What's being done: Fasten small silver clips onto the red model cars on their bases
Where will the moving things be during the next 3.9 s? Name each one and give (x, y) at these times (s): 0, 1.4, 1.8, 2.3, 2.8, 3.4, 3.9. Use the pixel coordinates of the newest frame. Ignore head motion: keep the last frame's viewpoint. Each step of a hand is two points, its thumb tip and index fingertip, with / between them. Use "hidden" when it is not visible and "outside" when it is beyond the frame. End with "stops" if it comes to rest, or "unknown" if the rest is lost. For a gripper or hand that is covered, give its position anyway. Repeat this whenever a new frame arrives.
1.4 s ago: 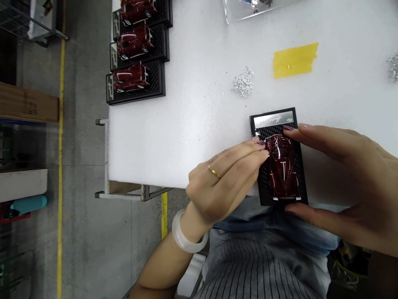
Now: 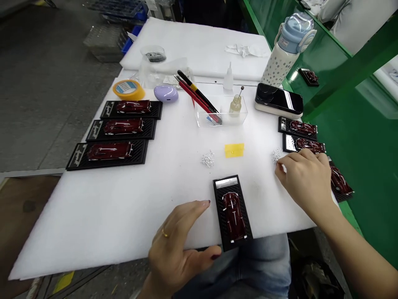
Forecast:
left hand: (218, 250)/(205, 205) (247, 261)/(209, 186) (244, 259)/(201, 180) (240, 277)/(199, 180) (221, 244)/(197, 184) (222, 247)/(195, 182) (224, 242)/(196, 181)
right hand: (282, 159)/(284, 170) (244, 151)/(239, 153) (241, 153)/(237, 153) (249, 166)/(244, 165) (246, 186)/(234, 185) (244, 184)/(236, 187) (248, 186)/(236, 183)

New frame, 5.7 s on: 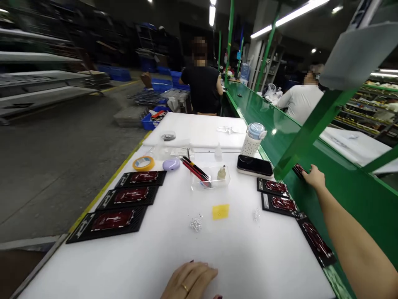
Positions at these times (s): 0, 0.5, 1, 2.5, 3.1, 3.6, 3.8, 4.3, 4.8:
red model car on black base: (300, 172) (319, 209) (222, 288) (221, 284) (226, 285) (231, 286) (227, 284) (220, 282) (220, 282)
glue needle with dark knob: hidden hidden hidden hidden (213, 159) (235, 166) (242, 240) (239, 251) (239, 250)
right hand: (303, 162)/(307, 165) (314, 218)/(339, 211) (229, 179)/(231, 177) (249, 185)/(247, 192) (225, 159)/(228, 166) (246, 162)/(246, 171) (246, 225)/(249, 238) (239, 242)/(240, 251) (239, 241)/(240, 251)

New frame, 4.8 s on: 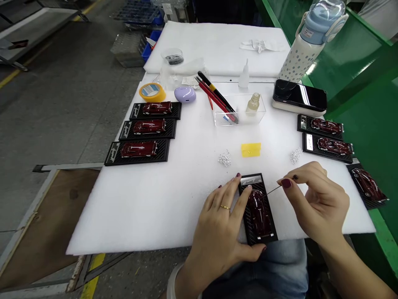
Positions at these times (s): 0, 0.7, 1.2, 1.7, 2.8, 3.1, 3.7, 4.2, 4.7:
red model car on black base: (258, 210) (266, 210) (257, 208) (250, 210) (253, 211) (256, 213) (257, 218) stops
glue needle with dark knob: (279, 187) (271, 125) (266, 86) (257, 85) stops
left hand: (262, 241)/(250, 188) (277, 271)/(254, 180) (249, 248)/(247, 184) (245, 241)/(243, 186) (250, 250)/(244, 185) (258, 255)/(243, 186) (258, 272)/(238, 185) (256, 266)/(237, 184) (256, 253)/(236, 184)
right hand: (283, 179)/(286, 188) (350, 120)/(340, 129) (273, 69)/(272, 76) (308, 164)/(304, 165) (271, 152)/(266, 152) (257, 152)/(253, 154) (270, 177)/(265, 177) (264, 188)/(259, 190) (264, 188)/(258, 192)

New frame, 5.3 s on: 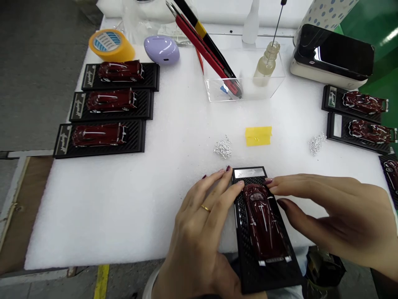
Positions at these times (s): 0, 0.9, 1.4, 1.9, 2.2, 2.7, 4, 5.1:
red model car on black base: (265, 227) (261, 220) (254, 214) stops
left hand: (263, 288)/(239, 185) (265, 289)/(243, 190) (215, 137)/(217, 141) unknown
right hand: (285, 197)/(274, 195) (306, 197)/(301, 186) (312, 197)/(313, 189) (310, 195)/(307, 191) (311, 189)/(306, 191) (293, 192)/(293, 199) (304, 198)/(307, 190) (308, 198)/(306, 193)

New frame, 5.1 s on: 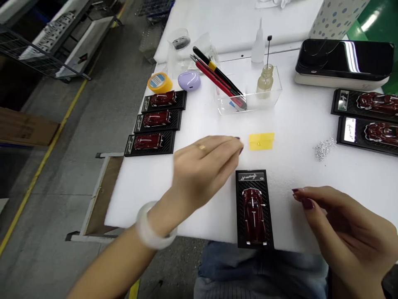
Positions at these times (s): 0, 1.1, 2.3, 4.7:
left hand: (235, 153)/(244, 152) (236, 211)/(242, 205) (244, 251)/(238, 232) (165, 152)/(119, 133)
right hand: (305, 200)/(300, 194) (261, 241)/(270, 201) (259, 238)/(276, 198) outside

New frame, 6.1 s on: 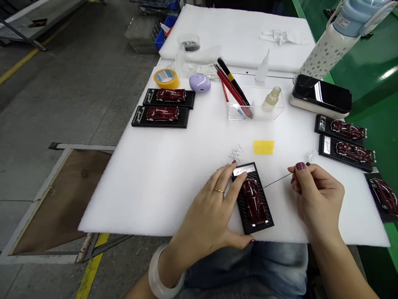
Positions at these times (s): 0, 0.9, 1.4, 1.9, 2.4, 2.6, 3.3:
glue needle with dark knob: (284, 178) (280, 175) (277, 173) (277, 174) (289, 108) (294, 80) (279, 83)
left hand: (251, 243)/(245, 173) (251, 248)/(249, 173) (257, 247)/(249, 174) (255, 247)/(250, 174) (251, 248)/(250, 174) (250, 246)/(252, 173) (242, 234)/(249, 175)
right hand: (296, 165)/(291, 178) (360, 32)/(346, 82) (274, 160)/(276, 171) (273, 161)/(277, 171) (374, 47)/(335, 82) (313, 49)/(306, 64) (324, 142)/(318, 148)

